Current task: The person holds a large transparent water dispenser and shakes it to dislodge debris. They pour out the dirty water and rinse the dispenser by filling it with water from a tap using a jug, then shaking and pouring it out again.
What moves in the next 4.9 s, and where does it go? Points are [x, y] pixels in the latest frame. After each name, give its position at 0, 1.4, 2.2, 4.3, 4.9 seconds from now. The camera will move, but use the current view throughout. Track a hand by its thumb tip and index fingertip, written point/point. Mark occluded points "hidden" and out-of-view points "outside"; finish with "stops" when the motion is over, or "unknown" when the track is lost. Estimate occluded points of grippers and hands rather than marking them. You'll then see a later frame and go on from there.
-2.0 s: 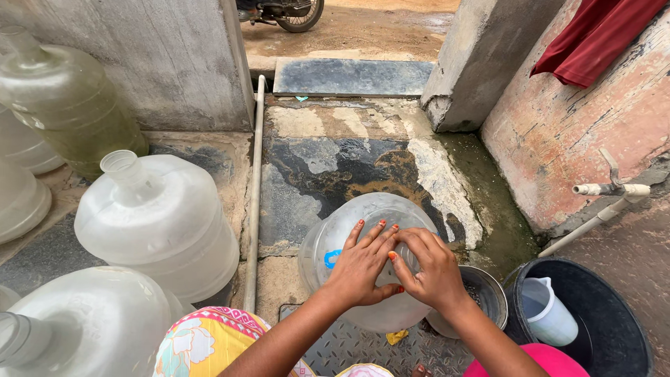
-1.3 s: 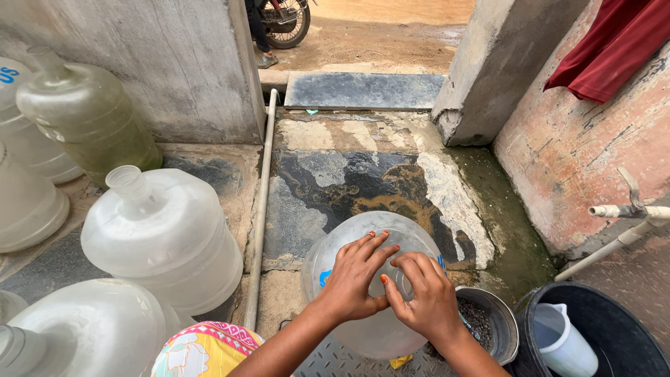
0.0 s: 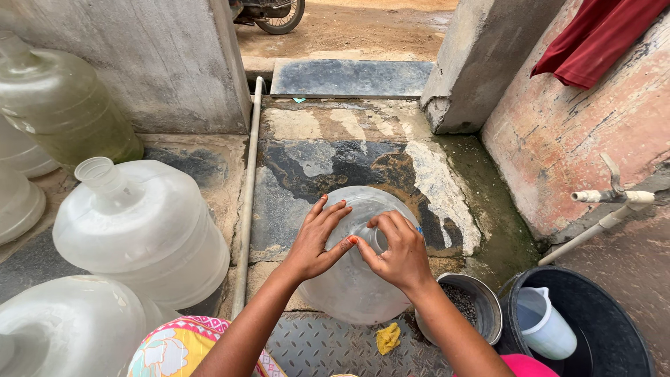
large transparent water dispenser bottle with blue US lettering: [358, 257] [355, 260] [374, 250] [506, 183] [466, 156]
left hand: [353, 240]/[348, 209] [341, 231]/[345, 208] [289, 202]/[292, 219] unknown
right hand: [358, 240]/[371, 227] [361, 242]/[364, 231] [418, 199]/[426, 194] [412, 235]/[415, 231] [443, 207]/[448, 203]

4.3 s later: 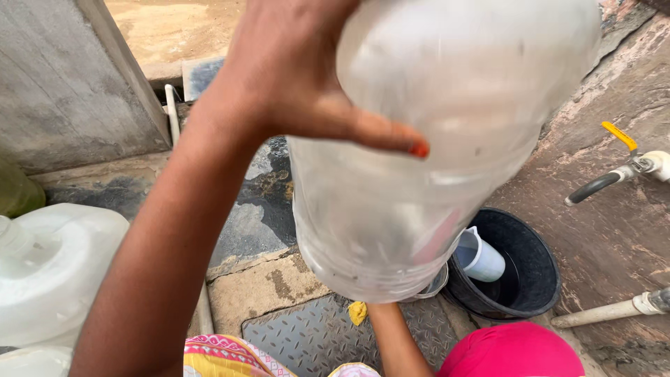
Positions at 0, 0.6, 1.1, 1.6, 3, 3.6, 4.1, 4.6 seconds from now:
large transparent water dispenser bottle with blue US lettering: [419, 147] [383, 129] [465, 124] [467, 135] [459, 126] [457, 153] [308, 133] [302, 164]
white plastic jug: [478, 256] [478, 256] [478, 256] [478, 256] [478, 256] [478, 256] [478, 256] [451, 237]
right hand: [350, 211]/[353, 207] [373, 179]/[376, 174] [413, 173]/[417, 168] [417, 192]/[421, 187] [421, 189]/[425, 182] [424, 191]/[429, 182] [417, 221]/[420, 214] [454, 256]/[444, 252]

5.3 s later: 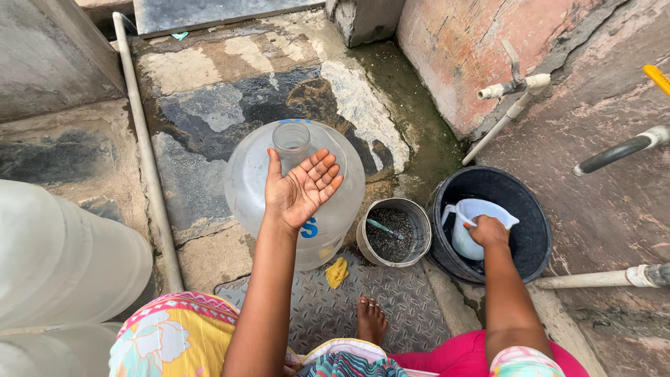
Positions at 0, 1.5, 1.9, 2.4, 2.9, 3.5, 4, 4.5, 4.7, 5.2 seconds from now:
large transparent water dispenser bottle with blue US lettering: [295, 194] [303, 217] [305, 215] [310, 201] [313, 198] [340, 176] [284, 158] [318, 161] [274, 163] [275, 209]
white plastic jug: [479, 227] [358, 160] [378, 132] [479, 222] [478, 261] stops
left hand: [269, 150]/[323, 156] [320, 188]/[289, 163] [303, 185]/[291, 163] [254, 184]/[250, 179] [264, 233]/[269, 231] [254, 210]/[266, 213] [214, 225]/[233, 207] [230, 228]/[242, 213] [162, 238]/[168, 195] [149, 149]/[125, 165]
right hand: [463, 225]/[471, 223] [356, 167]/[372, 139] [350, 165]/[366, 139] [479, 251]/[492, 239] [284, 167]/[331, 136] [381, 83]/[436, 18] [196, 52]/[240, 11] [290, 29]/outside [525, 120]/[538, 54] [416, 192]/[399, 216]

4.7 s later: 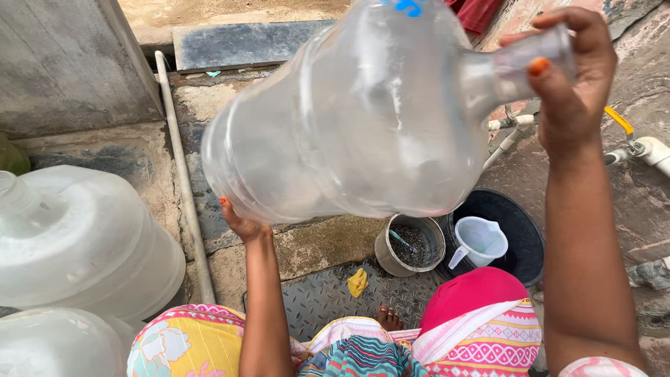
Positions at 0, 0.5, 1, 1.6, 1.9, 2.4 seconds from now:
large transparent water dispenser bottle with blue US lettering: [356, 120] [316, 188] [331, 110] [316, 150] [323, 121] [310, 194]
left hand: [233, 197]/[232, 168] [231, 124]/[201, 140] [174, 133]/[182, 96] [198, 107]/[206, 124] [201, 131]/[201, 115] [245, 144]/[206, 158]
right hand: [541, 70]/[545, 39] [430, 185]/[413, 209] [483, 155]/[463, 152] [435, 165]/[421, 173] [450, 166]/[434, 163] [418, 194]/[407, 211]

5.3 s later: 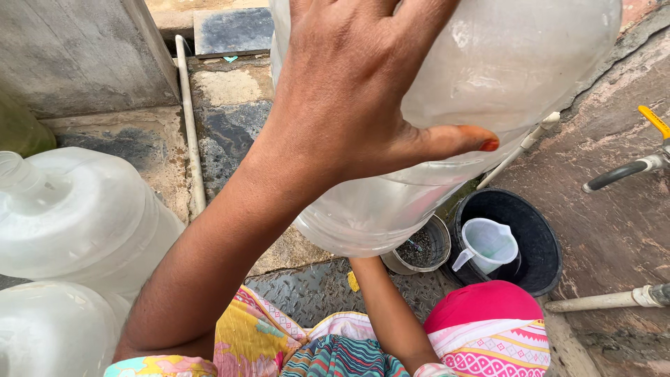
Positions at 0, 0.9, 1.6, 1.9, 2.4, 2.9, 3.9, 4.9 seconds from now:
large transparent water dispenser bottle with blue US lettering: [429, 115] [379, 104] [391, 88] [403, 113] [485, 151] [455, 117] [415, 124] [344, 165]
yellow tap lever: [654, 120] [654, 120] [654, 120] [654, 120] [654, 120] [654, 120] [654, 120] [616, 119]
right hand: [360, 191]/[348, 179] [360, 172]/[351, 161] [383, 158]/[379, 150] [396, 168]/[392, 158] [444, 191]/[440, 178] [438, 183]/[435, 172] [420, 237]/[426, 223] [542, 167]/[579, 134]

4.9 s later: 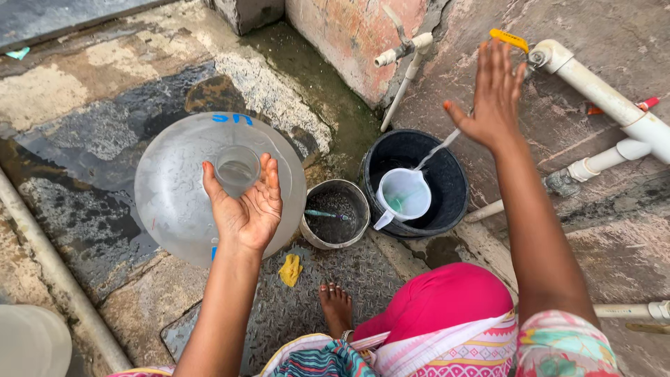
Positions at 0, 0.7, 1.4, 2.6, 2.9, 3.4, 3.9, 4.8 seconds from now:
large transparent water dispenser bottle with blue US lettering: [220, 188] [182, 166] [194, 170] [217, 205] [215, 201] [206, 195] [215, 187] [214, 217]
white plastic jug: [402, 196] [411, 183] [407, 179] [235, 154] [221, 147] [270, 146] [439, 220] [419, 260]
yellow tap lever: [509, 39] [525, 44] stops
left hand: [201, 164]/[263, 161] [201, 166]/[129, 137] [225, 193]/[168, 160] [238, 164]/[169, 138] [229, 169]/[164, 142] [270, 193]/[253, 161] [213, 184]/[186, 163] [159, 232]/[139, 215]
right hand: [446, 111]/[475, 63] [407, 193]/[419, 189] [400, 181]/[413, 179] [226, 133]/[230, 95] [221, 135]/[231, 96] [295, 154]/[311, 129] [447, 233]/[445, 211] [155, 156]/[174, 132]

